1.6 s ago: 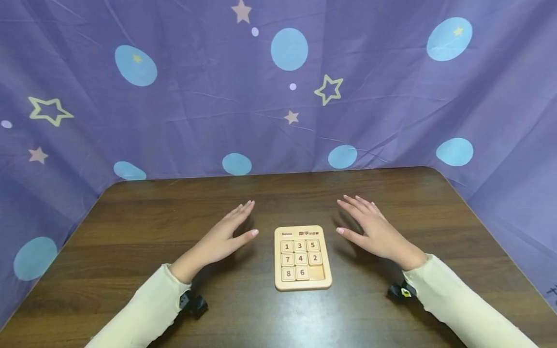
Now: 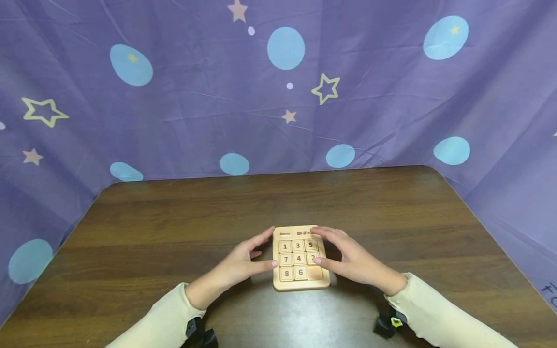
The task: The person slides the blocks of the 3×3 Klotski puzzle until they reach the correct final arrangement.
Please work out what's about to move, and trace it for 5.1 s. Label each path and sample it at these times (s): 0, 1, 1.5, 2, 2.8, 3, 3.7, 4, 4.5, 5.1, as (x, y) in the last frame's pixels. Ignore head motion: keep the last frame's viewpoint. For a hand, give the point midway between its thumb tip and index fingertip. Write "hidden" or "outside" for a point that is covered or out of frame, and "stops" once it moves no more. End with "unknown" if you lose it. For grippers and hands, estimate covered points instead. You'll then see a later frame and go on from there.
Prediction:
left hand: (270, 244) (272, 249) (273, 251) (273, 252) stops
right hand: (308, 245) (300, 260) (296, 267) (293, 270) (291, 271) (290, 271) stops

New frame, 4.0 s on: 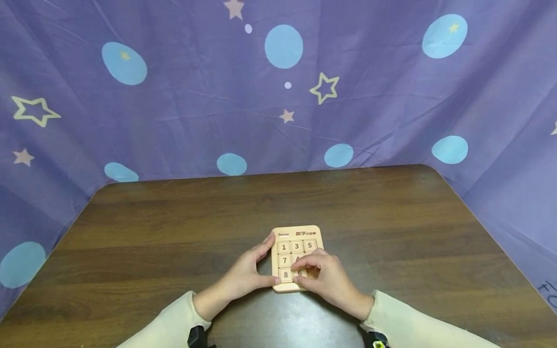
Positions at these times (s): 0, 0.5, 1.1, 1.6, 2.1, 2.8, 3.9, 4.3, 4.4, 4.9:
wooden tile numbered 6: (300, 275) (300, 275) (301, 275) (304, 275) (312, 275) stops
right hand: (287, 275) (287, 276) (288, 277) (291, 277) (298, 276) (302, 276) (299, 263) stops

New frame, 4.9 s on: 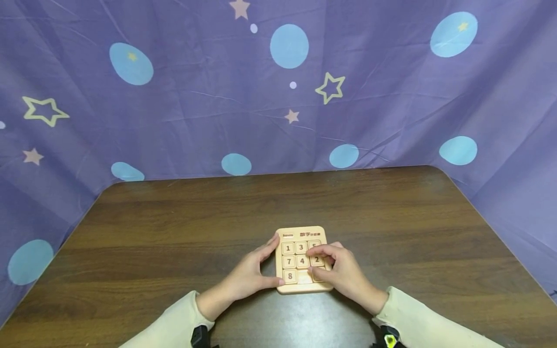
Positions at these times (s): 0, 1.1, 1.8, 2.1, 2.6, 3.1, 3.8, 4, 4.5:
wooden tile numbered 4: (302, 261) (303, 267) (303, 271) stops
right hand: (301, 263) (301, 269) (300, 271) (301, 273) (302, 275) (302, 273) (312, 261) stops

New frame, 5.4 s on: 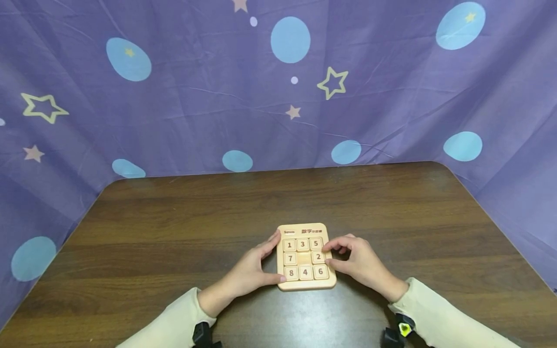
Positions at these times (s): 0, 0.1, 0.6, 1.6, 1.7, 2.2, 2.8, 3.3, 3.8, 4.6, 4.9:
wooden tile numbered 2: (319, 257) (318, 257) (317, 257) (312, 258) (311, 257) (309, 258) (306, 258) stops
right hand: (319, 257) (319, 257) (318, 258) (314, 257) (314, 257) (311, 258) (308, 257) (306, 258) (305, 258) (312, 247) (313, 245)

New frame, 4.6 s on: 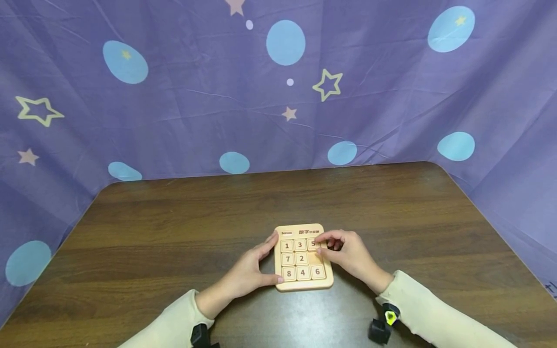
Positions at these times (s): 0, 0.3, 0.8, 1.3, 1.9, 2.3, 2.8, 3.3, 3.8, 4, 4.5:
wooden tile numbered 5: (313, 244) (314, 244) (313, 245) (314, 249) (315, 256) (315, 258) (315, 258) (316, 259) (316, 259) (316, 259) hidden
right hand: (309, 247) (310, 245) (311, 246) (310, 249) (313, 255) (313, 257) (312, 255) (307, 251) (299, 246) (296, 245) (290, 246)

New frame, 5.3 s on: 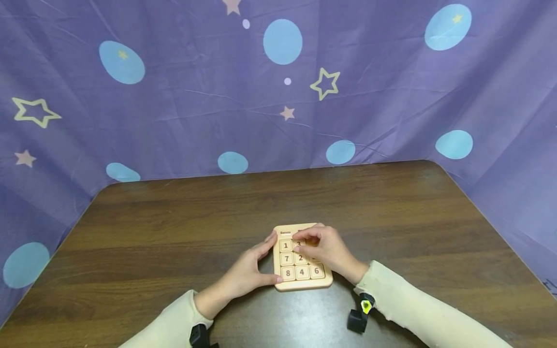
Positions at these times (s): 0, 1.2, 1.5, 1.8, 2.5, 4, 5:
wooden tile numbered 3: (298, 245) (299, 244) (299, 244) (299, 244) (302, 245) (304, 244) (312, 245)
right hand: (287, 244) (286, 244) (286, 244) (287, 244) (290, 245) (291, 246) (299, 245)

